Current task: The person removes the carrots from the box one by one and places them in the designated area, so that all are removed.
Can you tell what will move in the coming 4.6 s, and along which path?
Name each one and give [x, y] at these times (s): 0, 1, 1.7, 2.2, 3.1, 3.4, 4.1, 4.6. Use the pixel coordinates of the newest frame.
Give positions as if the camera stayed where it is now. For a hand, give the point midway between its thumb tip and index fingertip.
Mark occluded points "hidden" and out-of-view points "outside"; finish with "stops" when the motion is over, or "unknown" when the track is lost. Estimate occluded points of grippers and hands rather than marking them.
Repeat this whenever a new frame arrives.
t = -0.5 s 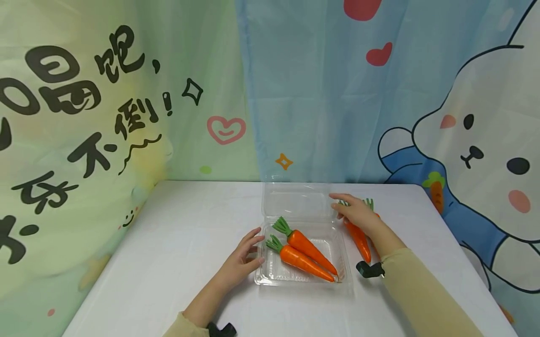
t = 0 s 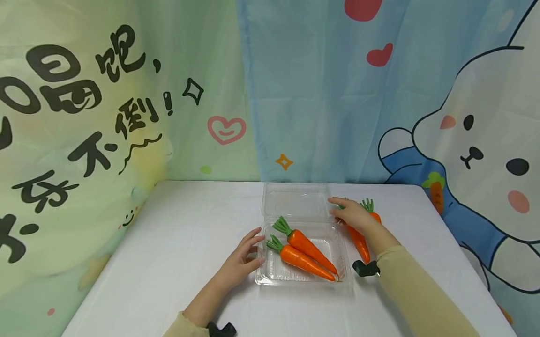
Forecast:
orange carrot with green top: [306, 247] [306, 247] [306, 247] [307, 244] [334, 213] [365, 216] [393, 231] [392, 233]
right hand: [334, 204] [311, 224] [301, 236] [301, 233] [332, 198] [362, 199] [391, 213] [392, 217]

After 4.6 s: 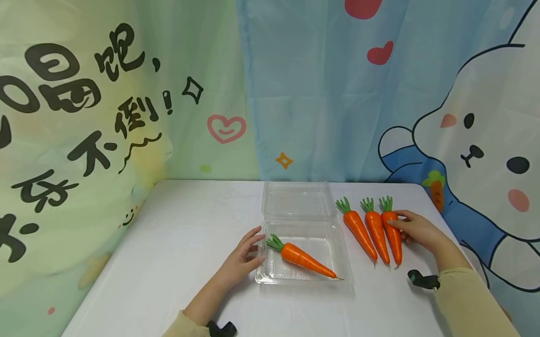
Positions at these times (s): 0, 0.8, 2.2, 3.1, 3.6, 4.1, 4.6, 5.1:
orange carrot with green top: [302, 258] [302, 258] [302, 258] [302, 259] [302, 256] [310, 236] [347, 217] [392, 219]
right hand: [392, 216] [386, 204] [301, 241] [297, 251] [298, 249] [308, 226] [348, 203] [392, 203]

